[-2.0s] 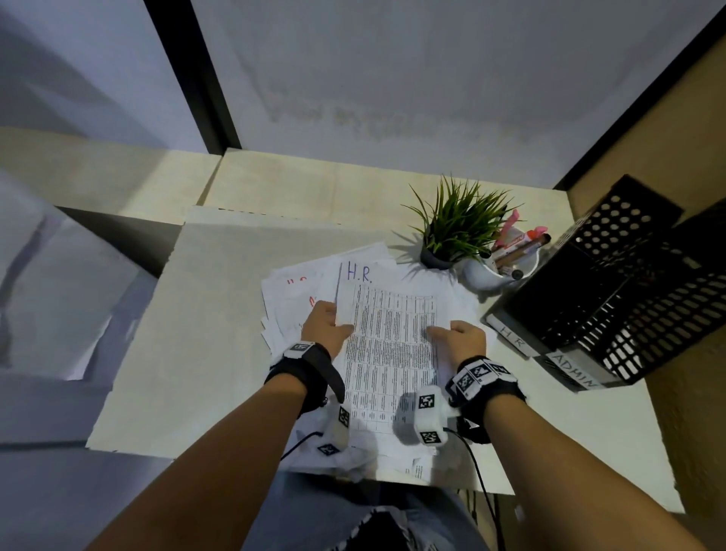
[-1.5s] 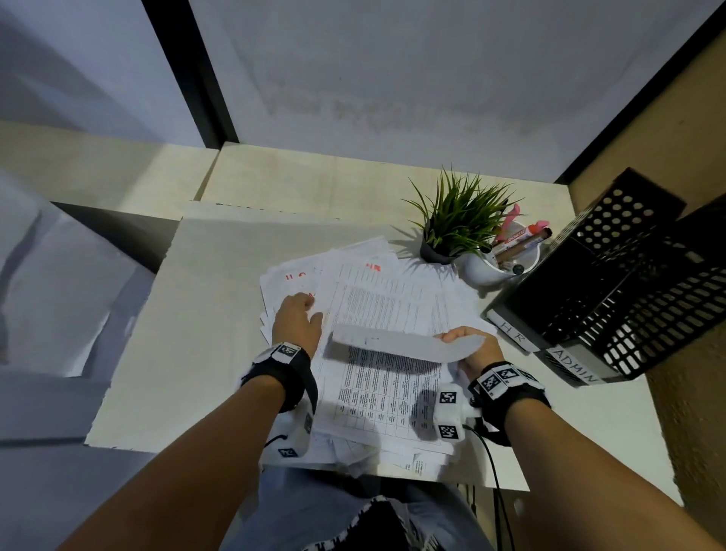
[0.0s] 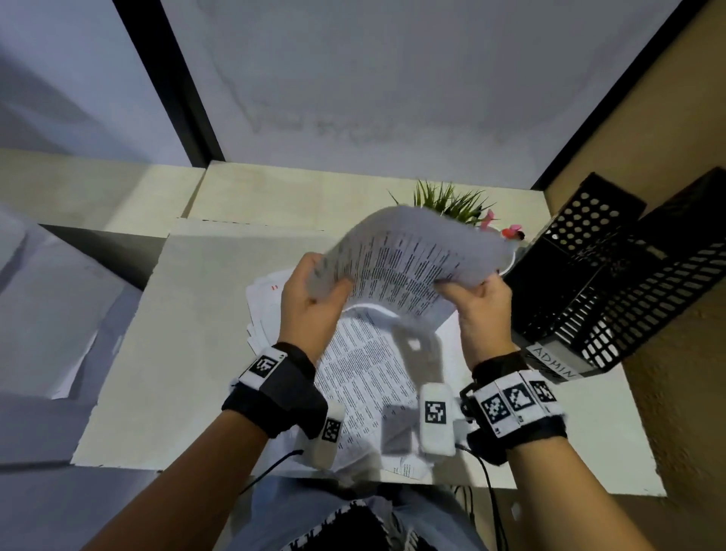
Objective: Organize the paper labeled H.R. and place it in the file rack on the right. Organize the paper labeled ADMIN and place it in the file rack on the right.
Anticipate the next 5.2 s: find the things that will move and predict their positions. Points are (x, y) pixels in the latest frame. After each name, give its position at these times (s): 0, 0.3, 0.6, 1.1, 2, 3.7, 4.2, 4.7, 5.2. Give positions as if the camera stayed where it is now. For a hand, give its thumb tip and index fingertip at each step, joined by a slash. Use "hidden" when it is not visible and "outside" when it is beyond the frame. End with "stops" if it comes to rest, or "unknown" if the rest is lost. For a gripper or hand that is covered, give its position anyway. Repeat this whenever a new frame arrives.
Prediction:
paper stack marked H.R. in blue: (403, 264) (404, 273) (554, 193) (585, 242) (545, 248) stops
paper stack marked ADMIN in red: (365, 386) (365, 386) (365, 386) (365, 386) (365, 386) (395, 381) (396, 364) (382, 323) (370, 332)
left hand: (348, 279)/(345, 268) (354, 291)/(358, 291) (473, 206)/(458, 227) (578, 207)/(570, 209) (529, 210)/(502, 204) (324, 312)/(317, 321) (351, 313)/(343, 315) (339, 312)/(335, 300) (297, 300)/(298, 300)
right hand: (435, 286)/(450, 264) (427, 306)/(430, 294) (513, 328)/(512, 306) (521, 339)/(508, 325) (472, 343)/(472, 336) (417, 354)/(416, 350) (417, 356)/(428, 349) (415, 321)/(430, 315) (447, 337)/(448, 329)

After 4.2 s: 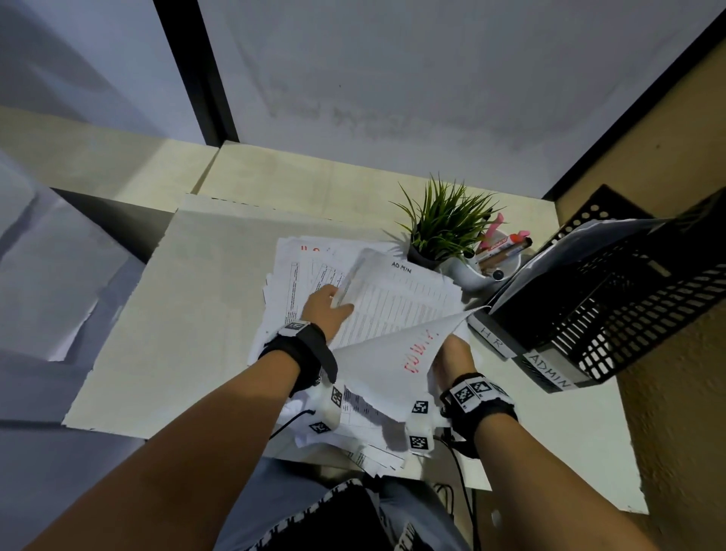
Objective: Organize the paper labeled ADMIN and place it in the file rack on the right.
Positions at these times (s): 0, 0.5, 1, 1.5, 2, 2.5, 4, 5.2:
paper stack marked ADMIN in red: (391, 358) (382, 315) (369, 324) (379, 336) (378, 350) (376, 338) (422, 252) (556, 274)
left hand: (352, 303)/(344, 304) (341, 300)/(337, 288) (299, 284)/(301, 284) (328, 301)/(343, 306) (316, 311)/(311, 320) (311, 305)/(305, 299) (354, 268)/(348, 233) (516, 248)/(519, 268)
right hand: (413, 351)/(425, 345) (415, 316)/(431, 311) (446, 335)/(447, 327) (428, 306)/(422, 297) (434, 338)/(428, 338) (441, 336)/(435, 329) (448, 281)/(460, 256) (621, 302)/(626, 293)

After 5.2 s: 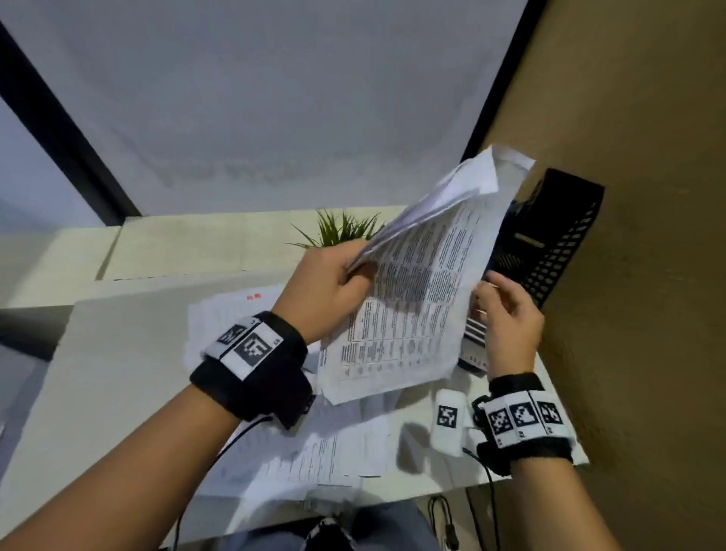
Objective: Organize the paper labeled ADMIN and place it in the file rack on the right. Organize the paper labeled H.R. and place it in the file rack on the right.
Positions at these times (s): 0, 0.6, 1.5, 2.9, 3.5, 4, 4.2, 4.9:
paper stack marked ADMIN in red: (414, 278) (539, 235) (520, 277) (530, 281) stops
paper stack marked H.R. in red: (267, 364) (267, 364) (267, 364) (300, 389) (322, 380) (306, 374) (303, 391) (295, 384)
left hand: (370, 266)/(371, 284) (520, 263)/(527, 243) (481, 316)/(467, 278) (236, 381)/(237, 372) (250, 359)/(256, 349) (239, 371)/(252, 361) (201, 374)/(194, 360) (195, 372)/(210, 360)
right hand: (484, 285)/(486, 276) (527, 323)/(521, 317) (559, 310)/(581, 280) (356, 376)/(350, 366) (364, 387)/(359, 367) (339, 372)/(340, 352) (342, 366)/(346, 361) (342, 370)/(338, 354)

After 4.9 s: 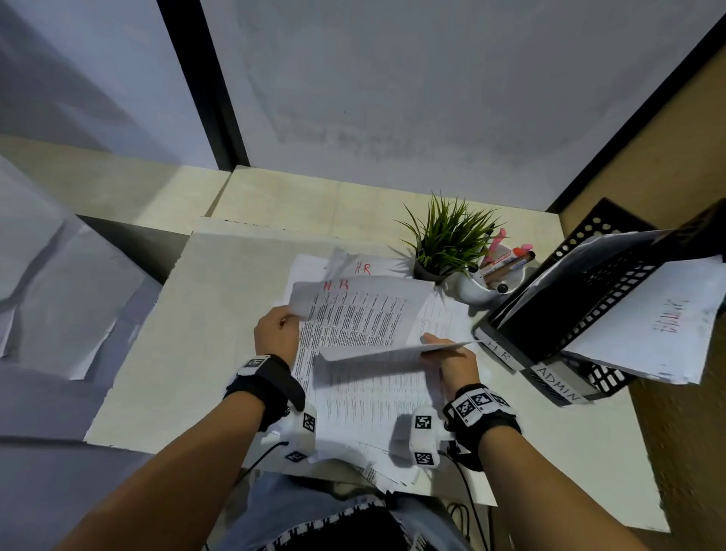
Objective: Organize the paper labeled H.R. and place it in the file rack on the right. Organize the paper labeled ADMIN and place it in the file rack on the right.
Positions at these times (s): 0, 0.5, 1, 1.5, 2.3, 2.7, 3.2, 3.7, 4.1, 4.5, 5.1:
paper stack marked H.R. in blue: (558, 266) (558, 266) (558, 266) (558, 266) (558, 266) (558, 266) (558, 266) (581, 275) (605, 258) (597, 253) (558, 274)
paper stack marked H.R. in red: (374, 358) (376, 359) (381, 364) (380, 365) (401, 295) (417, 309) (456, 235) (579, 235) (597, 245) (582, 247) (532, 279)
left hand: (289, 321)/(303, 314) (316, 335)/(327, 336) (329, 326)/(323, 323) (318, 339)/(332, 327) (366, 279)/(352, 244) (357, 309)/(357, 304) (406, 235)/(390, 254) (561, 196)/(553, 196) (566, 259)/(558, 251) (562, 250)/(554, 255) (313, 333)/(310, 333)
right hand: (422, 357)/(421, 341) (423, 361)/(428, 336) (426, 359)/(420, 360) (434, 341)/(430, 333) (449, 297)/(449, 283) (422, 332)/(436, 309) (564, 264)/(573, 255) (576, 296)/(571, 291) (574, 288)/(576, 284) (547, 284)/(551, 286) (418, 348)/(420, 339)

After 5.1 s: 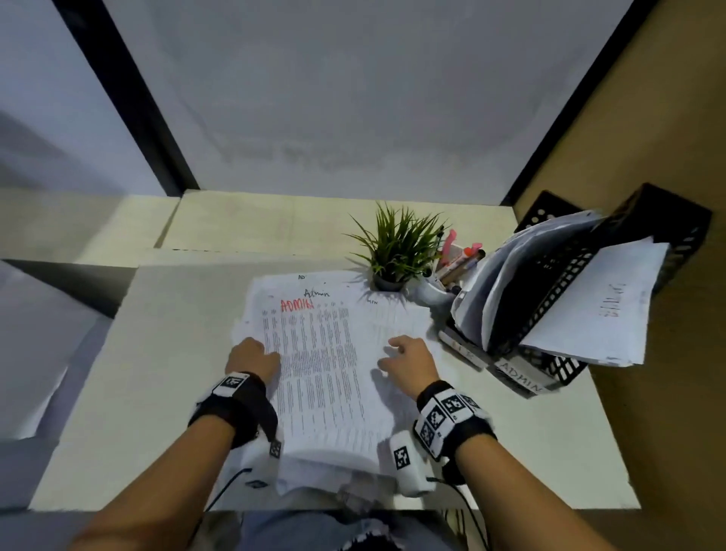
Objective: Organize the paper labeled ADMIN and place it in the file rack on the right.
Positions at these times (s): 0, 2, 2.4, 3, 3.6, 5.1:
paper stack marked ADMIN in red and black: (320, 369) (365, 358) (343, 388) (351, 369) (353, 370) (444, 291)
paper stack with small red HR mark: hidden hidden hidden hidden (296, 310) (320, 365)
left hand: (273, 357)/(270, 358) (311, 364)/(320, 359) (270, 366)/(298, 363) (297, 358)/(295, 347) (265, 330)/(266, 332) (396, 308)/(395, 339)
right hand: (380, 360)/(383, 349) (415, 375)/(412, 365) (397, 361)/(396, 349) unknown

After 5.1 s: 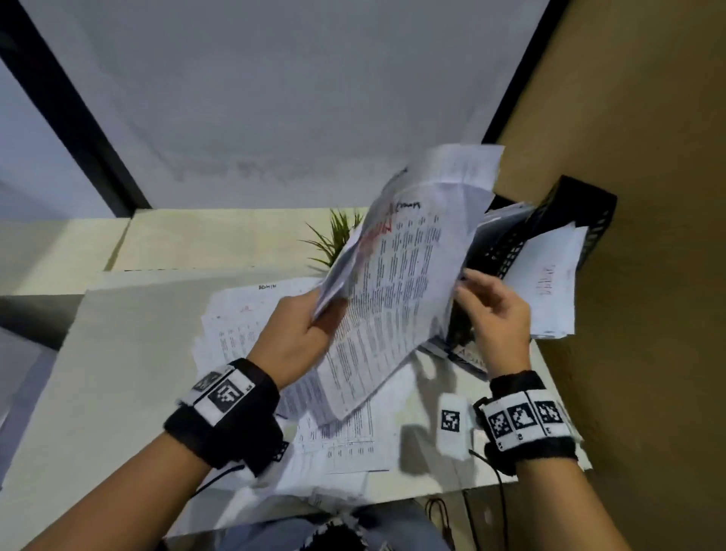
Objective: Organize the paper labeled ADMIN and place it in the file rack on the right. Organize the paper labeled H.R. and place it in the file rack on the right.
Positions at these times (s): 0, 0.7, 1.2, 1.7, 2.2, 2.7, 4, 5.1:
paper stack marked ADMIN in red and black: (391, 284) (609, 244) (559, 263) (547, 274) stops
paper stack with small red HR mark: (250, 329) (250, 329) (250, 329) (250, 329) (250, 329) (269, 371) (299, 372) (285, 385)
left hand: (344, 302)/(345, 330) (521, 291)/(545, 248) (514, 327)/(521, 277) (508, 340)/(516, 284) (249, 381)/(235, 368) (240, 367)/(231, 375) (260, 366)/(269, 362) (240, 371)/(240, 366)
right hand: (457, 292)/(458, 280) (552, 309)/(544, 310) (561, 304)/(558, 298) (582, 312)/(580, 307) (379, 332)/(375, 321) (334, 379)/(335, 377) (364, 366)/(367, 349) (357, 374)/(380, 354)

